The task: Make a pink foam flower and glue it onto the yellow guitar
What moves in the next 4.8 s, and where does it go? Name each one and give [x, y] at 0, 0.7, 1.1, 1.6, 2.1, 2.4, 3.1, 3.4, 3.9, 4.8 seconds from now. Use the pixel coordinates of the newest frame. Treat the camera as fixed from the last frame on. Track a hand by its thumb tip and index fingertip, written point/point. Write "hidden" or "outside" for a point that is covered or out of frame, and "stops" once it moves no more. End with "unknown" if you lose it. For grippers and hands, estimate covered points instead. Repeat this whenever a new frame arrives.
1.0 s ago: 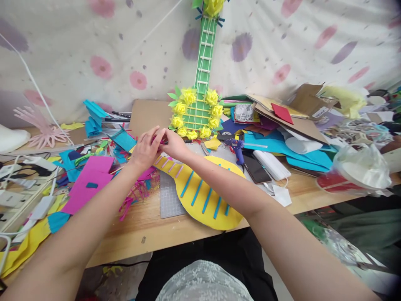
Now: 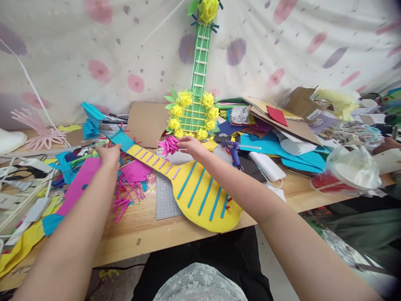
pink foam flower: [169, 145] [136, 143] [136, 144] [134, 145] [133, 144] stops
right hand: [176, 145]/[179, 141] [146, 142]/[146, 139] [145, 143]/[144, 140] [143, 143]/[142, 141] [139, 142]/[139, 140] [137, 141]/[137, 139] stops

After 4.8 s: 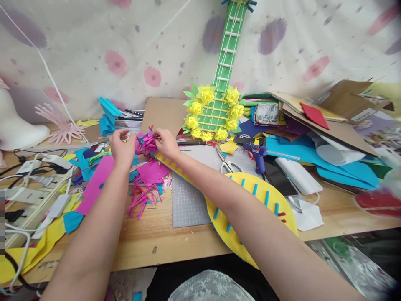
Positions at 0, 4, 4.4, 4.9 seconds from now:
left hand: [135, 135]/[130, 133] [141, 136]/[132, 132] [153, 143]/[135, 130] [153, 142]/[134, 130]
right hand: [156, 139]/[151, 137] [162, 147]/[151, 141] [182, 141]/[170, 138] [209, 146]/[194, 142]

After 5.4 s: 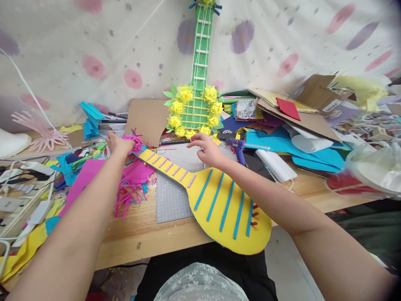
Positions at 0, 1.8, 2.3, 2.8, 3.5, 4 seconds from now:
yellow foam guitar: [206, 194] [204, 196] [182, 183] [174, 184] [153, 163] [150, 165]
pink foam flower: [133, 143] [127, 146] [119, 108] [126, 112] [81, 95] [97, 98]
left hand: [137, 143]/[117, 134] [101, 140]/[94, 132] [141, 152]/[144, 153] [164, 164]/[159, 163] [134, 149]/[132, 147] [133, 150]/[132, 148]
right hand: [201, 151]/[186, 148] [166, 180]/[164, 157] [148, 154]/[155, 142] [142, 153]/[154, 147] [186, 150]/[187, 144] [187, 157]/[185, 150]

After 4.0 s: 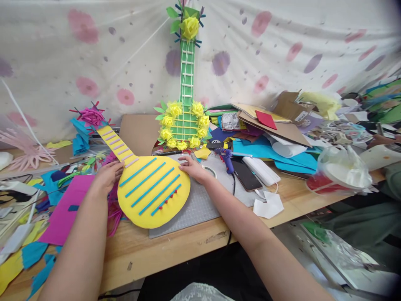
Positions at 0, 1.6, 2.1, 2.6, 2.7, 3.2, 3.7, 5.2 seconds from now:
yellow foam guitar: [143, 178] [128, 134] [122, 122] stops
pink foam flower: [91, 116] [84, 32] hidden hidden hidden hidden hidden hidden
left hand: [125, 164]/[125, 162] [97, 145]/[111, 141] unknown
right hand: [179, 168]/[177, 161] [165, 149]/[165, 142] [158, 144]/[157, 134] [157, 149]/[158, 136] [158, 151]/[159, 138] [181, 160]/[184, 162] [191, 165]/[190, 170] [216, 124]/[215, 121]

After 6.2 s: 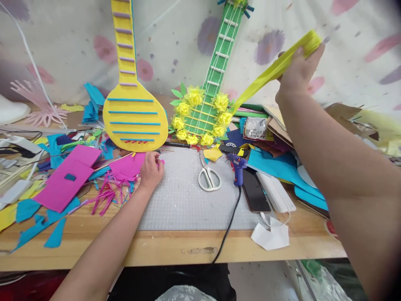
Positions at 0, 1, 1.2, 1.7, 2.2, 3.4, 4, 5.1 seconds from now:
folded yellow sheet: [273, 71] [174, 176] [171, 180] [178, 171] [182, 171] [183, 173] [183, 172] [187, 172]
pink foam sheet with a hole: [68, 177] [68, 177] [68, 177] [68, 177] [68, 177] [67, 182] [74, 162] [64, 180]
small pink foam offcut: [127, 166] [127, 166] [127, 166] [127, 166] [134, 165] [75, 169] [83, 156] [70, 170]
left hand: [159, 161]/[160, 156] [178, 184]/[176, 179] [172, 188]/[171, 184] [154, 167]/[152, 166] [126, 166]/[123, 163] [62, 169]/[46, 163] [87, 169]/[80, 151] [163, 172]/[165, 161]
right hand: [299, 50]/[285, 38] [181, 155]/[180, 154] [195, 147]/[193, 144] [191, 157]/[193, 153] [198, 159]/[201, 156] [196, 161]/[199, 157] [197, 160]/[200, 157] [202, 159]/[205, 156]

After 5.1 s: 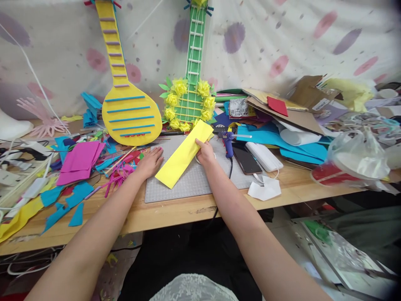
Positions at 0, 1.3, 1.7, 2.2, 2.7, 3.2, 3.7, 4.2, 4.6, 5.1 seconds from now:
folded yellow sheet: [184, 154] [175, 147] [170, 160] [179, 158] [174, 162] [171, 166] [164, 156] [170, 156] [169, 150] [171, 147]
white-handled scissors: [209, 153] [209, 153] [209, 153] [209, 153] [209, 153] [209, 153] [209, 153] [201, 150] [205, 152] [194, 157]
bunch of thin pink foam scraps: [119, 176] [103, 183] stops
left hand: [163, 157]/[163, 150] [177, 156]/[175, 154] [168, 165]/[168, 164] [172, 172]/[170, 169] [178, 162]/[178, 160] [176, 165]/[178, 158] [171, 157]/[170, 151] [174, 156]/[172, 149] [171, 152]/[170, 144] [170, 146]/[172, 142]
right hand: [195, 140]/[197, 136] [179, 145]/[182, 145] [192, 135]/[193, 137] [196, 136]/[197, 133] [199, 133]/[199, 132] [196, 137]/[196, 132] [201, 137]/[200, 135] [201, 156]/[208, 155] [204, 161]/[209, 157] [195, 164]/[200, 165]

